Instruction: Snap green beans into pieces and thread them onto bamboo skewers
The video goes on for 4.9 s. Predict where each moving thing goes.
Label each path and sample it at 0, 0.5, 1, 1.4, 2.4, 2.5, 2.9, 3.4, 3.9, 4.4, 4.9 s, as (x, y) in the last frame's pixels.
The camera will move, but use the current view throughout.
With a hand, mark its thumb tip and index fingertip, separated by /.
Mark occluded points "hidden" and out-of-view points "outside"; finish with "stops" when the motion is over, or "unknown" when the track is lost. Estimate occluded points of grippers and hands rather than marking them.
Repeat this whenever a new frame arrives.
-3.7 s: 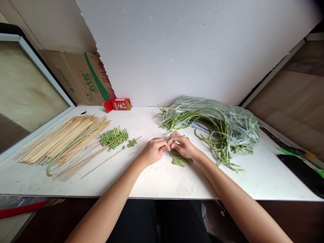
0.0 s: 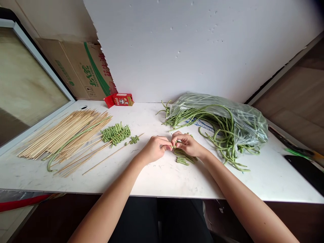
green bean being snapped: (165, 146) (160, 139) (162, 141) (166, 136) (168, 143) (167, 144) (154, 140) (162, 141) stops
snapped green bean segment: hidden hidden hidden hidden hidden hidden (184, 137) (178, 137) (177, 138) (174, 132) (172, 131)
left hand: (168, 145)/(172, 150) (167, 141)/(168, 138) (168, 144)/(170, 133) (167, 138)/(167, 136) (166, 142)/(169, 147) (166, 143)/(170, 146) (160, 139)/(164, 142) (164, 143)/(167, 142) (155, 142)/(156, 140) (112, 156)/(112, 153) (110, 155)/(112, 157)
right hand: (175, 144)/(174, 148) (169, 149)/(168, 145) (169, 140)/(168, 134) (171, 140)/(171, 136) (172, 140)/(170, 145) (172, 140)/(170, 145) (175, 138)/(176, 142) (174, 139)/(174, 136) (174, 140)/(172, 138) (177, 134)/(174, 134) (177, 133)/(175, 134)

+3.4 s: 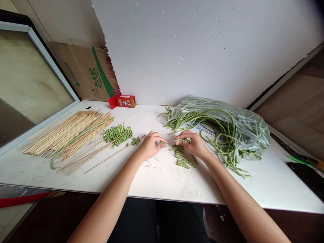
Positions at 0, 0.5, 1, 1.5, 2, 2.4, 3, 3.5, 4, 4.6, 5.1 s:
bamboo skewer with bean pieces: (119, 151) (119, 151) (117, 152) (117, 153) (117, 150) (119, 152) (114, 147) (108, 145) (116, 145) (122, 148) (129, 148)
small green bean piece: (127, 144) (127, 144) (127, 144) (127, 144) (127, 144) (127, 144) (127, 144) (129, 145) (161, 137) (169, 130) (162, 130)
snapped green bean segment: (179, 140) (178, 141) (175, 134) (173, 134) (173, 134) (173, 134) hidden hidden hidden hidden hidden
left hand: (165, 145)/(167, 144) (156, 144)/(158, 142) (114, 156)/(114, 153) (112, 155)/(114, 157) (111, 155)/(113, 156) (113, 156)/(116, 156) (110, 154)/(113, 153) (105, 153)/(109, 152) (110, 154)/(113, 153) (115, 156)/(117, 155) (119, 158)/(122, 155)
right hand: (175, 142)/(175, 139) (175, 142)/(173, 140) (178, 137)/(175, 136) (178, 136)/(176, 136) (177, 136)/(176, 137) (177, 137)/(175, 136) (158, 139)/(153, 138) (127, 147)/(130, 148) (163, 139)/(163, 139) (169, 129)/(169, 119) (162, 132)/(163, 129)

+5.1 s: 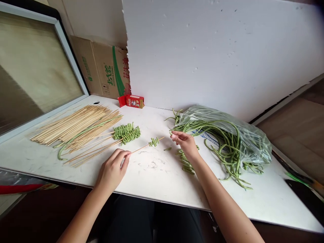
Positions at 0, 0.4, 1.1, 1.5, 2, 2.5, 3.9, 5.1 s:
small green bean piece: (171, 134) (170, 135) (169, 136) (168, 135) (167, 136) (167, 136) (166, 139) (166, 139)
right hand: (172, 136)/(171, 133) (172, 136)/(169, 137) (170, 138)/(168, 138) (170, 137)/(168, 138) (169, 137)/(167, 138) (169, 138)/(168, 137) (167, 141)/(166, 139) (167, 140)/(166, 141)

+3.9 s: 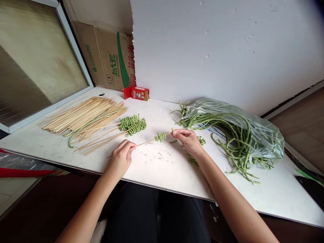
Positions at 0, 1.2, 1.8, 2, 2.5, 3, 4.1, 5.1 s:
green bean being snapped: (173, 142) (173, 142) (173, 142) (173, 142) (173, 142) hidden (172, 141) (173, 129)
small green bean piece: (173, 131) (173, 131) (172, 131) (172, 131) (171, 132) (168, 136) (165, 132) (166, 134)
right hand: (174, 133)/(173, 131) (175, 132)/(173, 133) (173, 133)/(173, 134) (173, 134)/(173, 134) (171, 134)/(171, 135) (168, 136)/(170, 141) (175, 141)/(175, 141) (177, 131)/(175, 133)

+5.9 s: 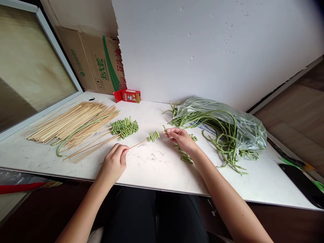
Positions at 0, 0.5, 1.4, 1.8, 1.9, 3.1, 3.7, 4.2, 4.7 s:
green bean being snapped: (165, 129) (165, 131) (163, 132) (163, 132) (163, 132) (159, 136) stops
right hand: (168, 131)/(166, 133) (168, 133)/(168, 134) (165, 135)/(166, 135) (164, 135)/(165, 135) (164, 135)/(164, 135) (161, 139)/(161, 139) (161, 138)/(161, 139) (177, 138)/(177, 137) (174, 143)/(174, 142)

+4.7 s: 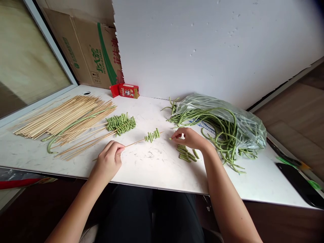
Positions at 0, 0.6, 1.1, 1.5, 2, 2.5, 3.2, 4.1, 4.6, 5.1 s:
short green bean piece: (172, 138) (167, 126) (164, 127) (163, 126) (163, 127) (161, 128) (159, 130) stops
right hand: (172, 141)/(173, 140) (167, 129)/(167, 127) (166, 129)/(164, 129) (165, 129)/(164, 130) (165, 128)/(164, 129) (164, 130)/(163, 130) (161, 132)/(160, 132) (159, 132)/(158, 135) (175, 123)/(174, 128) (181, 137)/(180, 135)

